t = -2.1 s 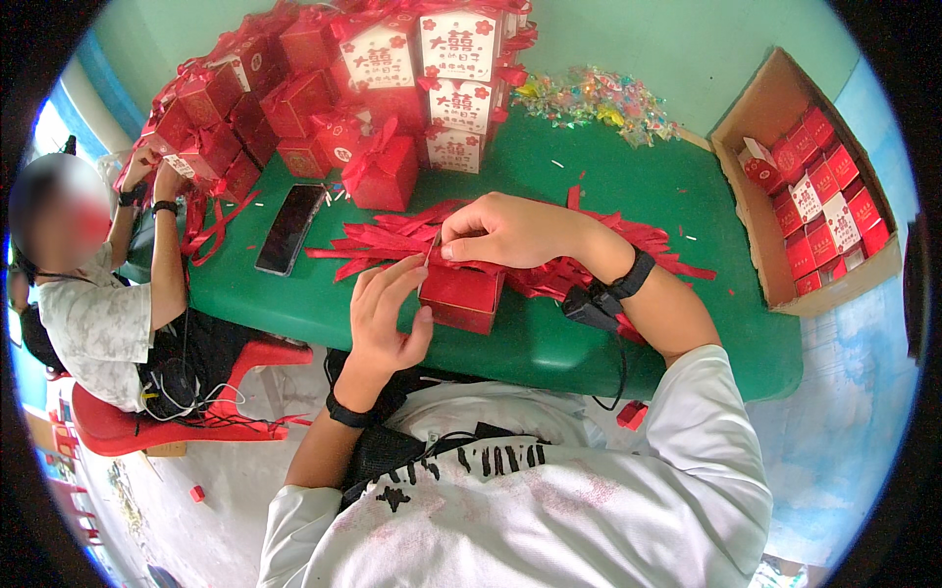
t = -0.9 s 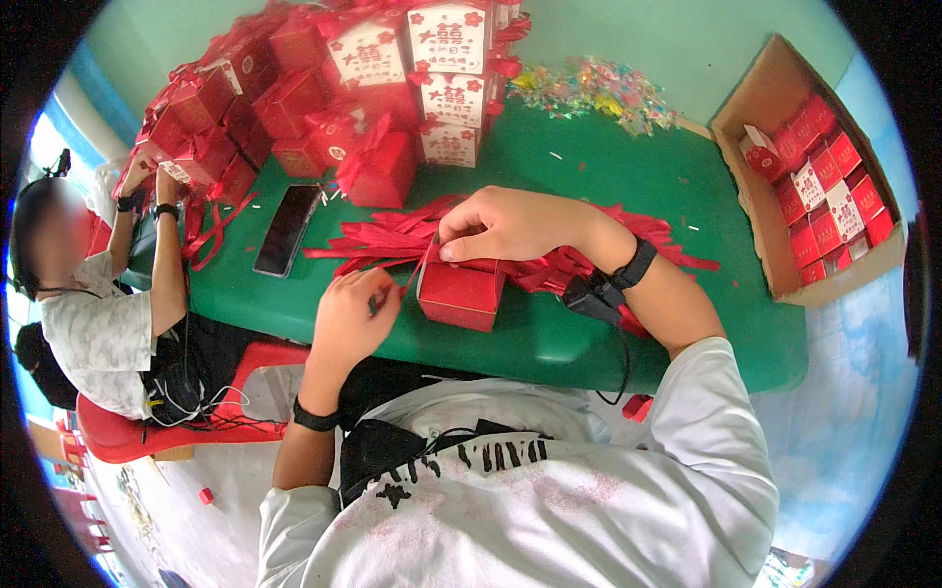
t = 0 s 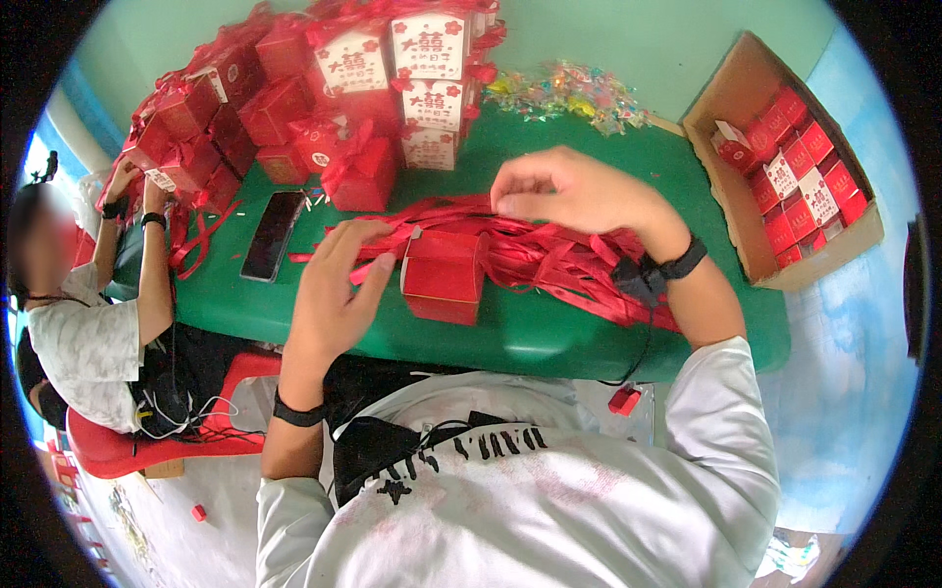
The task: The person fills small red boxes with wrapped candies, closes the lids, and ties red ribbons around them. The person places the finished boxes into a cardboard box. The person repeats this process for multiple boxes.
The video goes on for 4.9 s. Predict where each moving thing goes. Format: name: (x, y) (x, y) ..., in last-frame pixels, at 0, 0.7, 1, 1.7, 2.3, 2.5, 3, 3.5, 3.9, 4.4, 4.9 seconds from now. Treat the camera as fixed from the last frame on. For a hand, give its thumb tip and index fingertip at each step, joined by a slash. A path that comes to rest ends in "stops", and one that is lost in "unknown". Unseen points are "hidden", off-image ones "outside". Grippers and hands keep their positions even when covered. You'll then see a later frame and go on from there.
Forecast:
red satin ribbon: (439, 232) (442, 260) (441, 264) (441, 265) (448, 273) (448, 274) (445, 273) (441, 274) (439, 273) (447, 270) (436, 271)
left hand: (384, 257)/(382, 232) (407, 257)/(403, 259) (395, 274)/(385, 286) (389, 268)/(392, 276) (424, 277)/(412, 261) (419, 278)/(403, 266) (414, 276)/(401, 279) (399, 280)/(391, 292) (394, 285)/(392, 293) (423, 274)/(422, 262) (414, 249)/(392, 269)
right hand: (499, 215)/(496, 210) (473, 280)/(486, 263) (480, 277)/(489, 272) (475, 269)/(493, 278) (463, 278)/(474, 255) (461, 277)/(473, 255) (458, 276)/(472, 254) (460, 278)/(471, 256) (463, 281)/(471, 258) (469, 266)/(469, 249) (461, 271)/(472, 259)

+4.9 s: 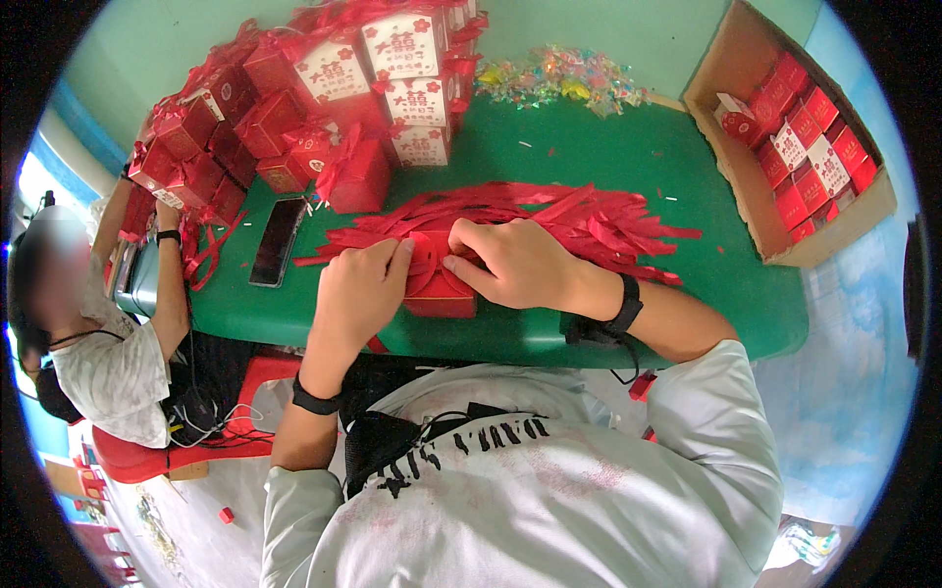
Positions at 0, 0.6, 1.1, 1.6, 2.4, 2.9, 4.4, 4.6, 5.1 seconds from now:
red satin ribbon: (430, 265) (435, 258) (446, 249) (438, 255) (438, 256) (440, 251) (439, 269) (437, 272) (430, 275)
left hand: (407, 245)/(388, 266) (421, 256)/(424, 244) (425, 268)/(430, 255) (421, 256)/(425, 244) (424, 255)/(420, 249) (404, 263)/(401, 258) (409, 275)/(407, 279) (416, 276)/(410, 281) (400, 286)/(395, 291)
right hand: (453, 263)/(463, 251) (450, 272)/(461, 259) (458, 236)/(460, 223) (448, 264)/(449, 246) (454, 260)/(450, 247) (477, 239)/(479, 230) (467, 268)/(478, 256) (466, 268)/(479, 256) (459, 271)/(470, 260)

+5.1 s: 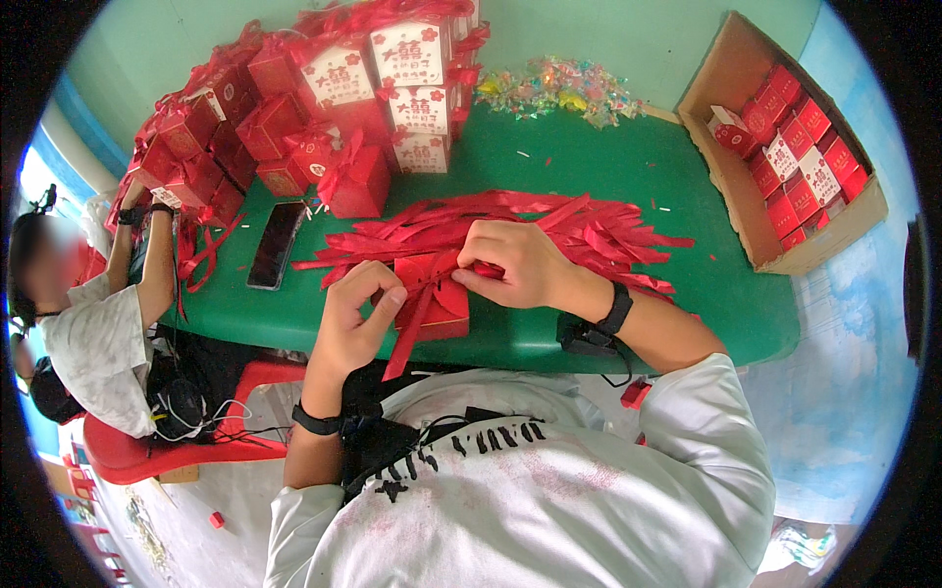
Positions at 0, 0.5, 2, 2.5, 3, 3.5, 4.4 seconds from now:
red gift box with closed lid: (433, 298) (449, 308) (439, 304) (437, 304) (418, 277) (412, 155) (423, 178)
red satin ribbon: (431, 281) (441, 297) (437, 295) (433, 293) (408, 267) (402, 148) (419, 160)
left hand: (401, 291)/(395, 296) (404, 298)/(397, 299) (402, 315)/(391, 314) (408, 350)/(404, 250) (411, 318)/(411, 222) (407, 189)/(405, 117) (399, 197)/(407, 153)
right hand: (459, 277)/(469, 267) (460, 286)/(465, 285) (465, 282)/(472, 269) (477, 239)/(470, 232) (473, 242)/(466, 247) (462, 275)/(464, 268) (466, 281)/(464, 275)

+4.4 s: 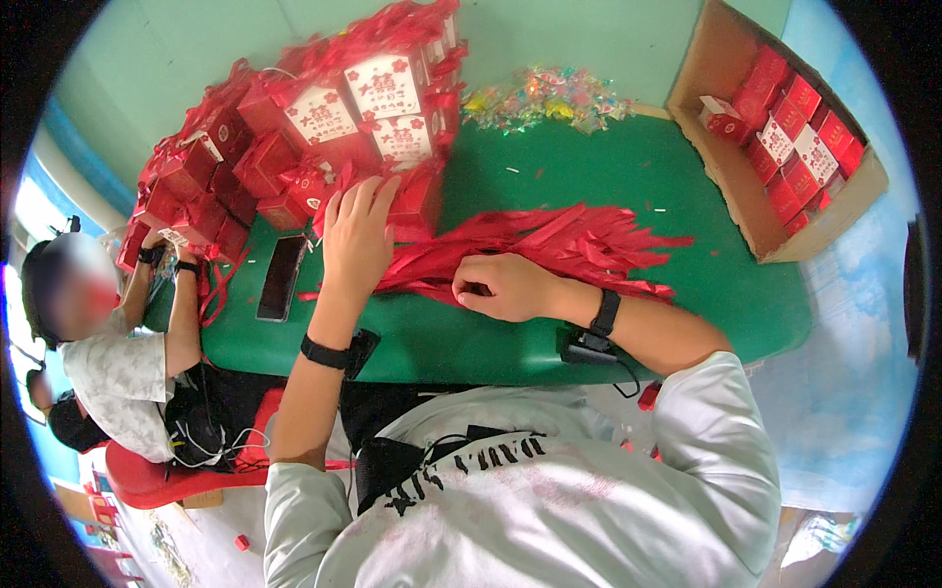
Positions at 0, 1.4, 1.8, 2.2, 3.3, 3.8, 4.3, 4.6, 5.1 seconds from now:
open red and white gift box: (720, 118) (721, 119) (716, 116) (715, 116) (649, 63) (478, 244) (427, 304) (431, 313) (430, 305)
left hand: (392, 225)/(395, 182) (378, 316)/(368, 322) (376, 318)/(367, 323) (378, 316)/(367, 323) (380, 316)/(370, 323) (399, 333)/(381, 317) (448, 357)/(437, 331) (441, 361)/(427, 341) (400, 331)/(388, 320)
right hand: (463, 302)/(462, 295) (704, 127)/(704, 119) (707, 118)/(707, 104) (705, 132)/(708, 121) (664, 67)/(664, 52) (501, 260)/(470, 236) (480, 305)/(461, 282) (488, 324)/(474, 302) (491, 316)/(490, 306)

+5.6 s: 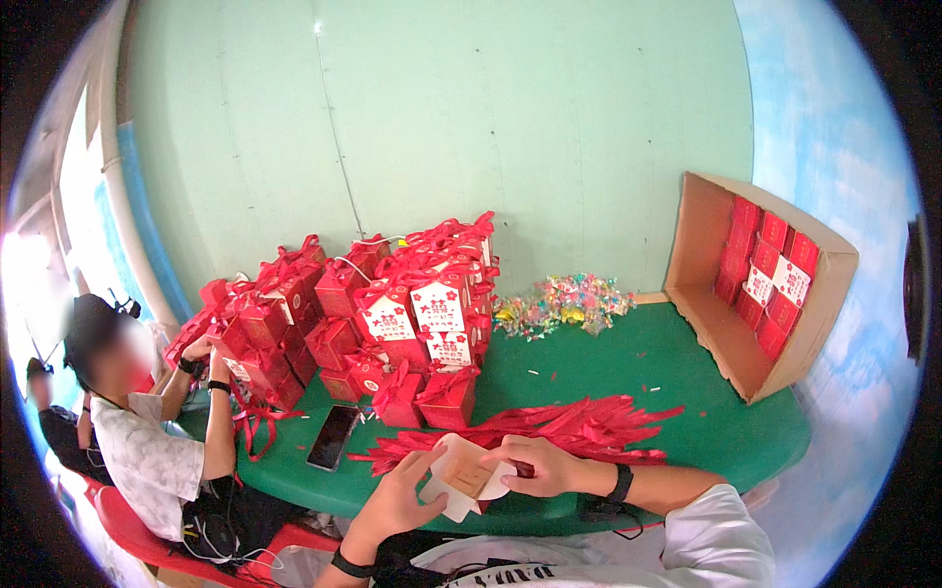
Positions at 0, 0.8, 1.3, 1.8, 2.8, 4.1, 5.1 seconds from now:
open red and white gift box: (468, 473) (472, 481) (472, 486) (468, 488) (479, 491) (462, 495) (458, 492)
left hand: (446, 497)/(443, 448) (465, 513)/(442, 442) (475, 522)/(456, 444) (480, 524)/(462, 455) (484, 521)/(470, 461) (462, 530)/(453, 468) (458, 523)/(440, 460)
right hand: (504, 482)/(482, 457) (499, 488)/(478, 453) (497, 498)/(475, 454) (497, 503)/(475, 459) (545, 338)/(553, 291) (539, 331)/(546, 316) (544, 338)/(551, 322)

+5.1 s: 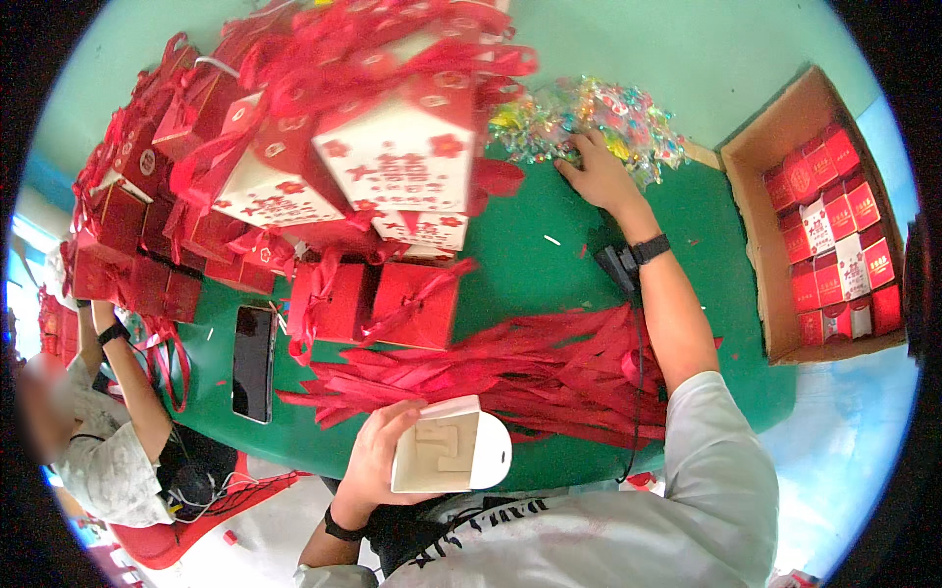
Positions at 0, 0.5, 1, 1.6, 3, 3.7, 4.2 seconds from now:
open red and white gift box: (445, 448) (466, 458) (455, 436) (452, 434) (433, 421) stops
small wrapped candy: hidden hidden hidden (628, 163) (466, 368) (419, 443) (418, 444)
small wrapped candy: hidden hidden hidden hidden (624, 278) (605, 207) (597, 220)
left hand: (447, 482)/(415, 408) (456, 487)/(433, 415) (461, 466)/(422, 400) (459, 465)/(419, 397) (445, 455)/(397, 381) (449, 461)/(403, 384) (445, 464)/(402, 391)
right hand: (558, 163)/(569, 139) (566, 153)/(574, 136) (575, 139)/(582, 125) (623, 163)/(625, 163) (476, 372)/(467, 348) (597, 217)/(604, 188) (591, 227)/(589, 204)

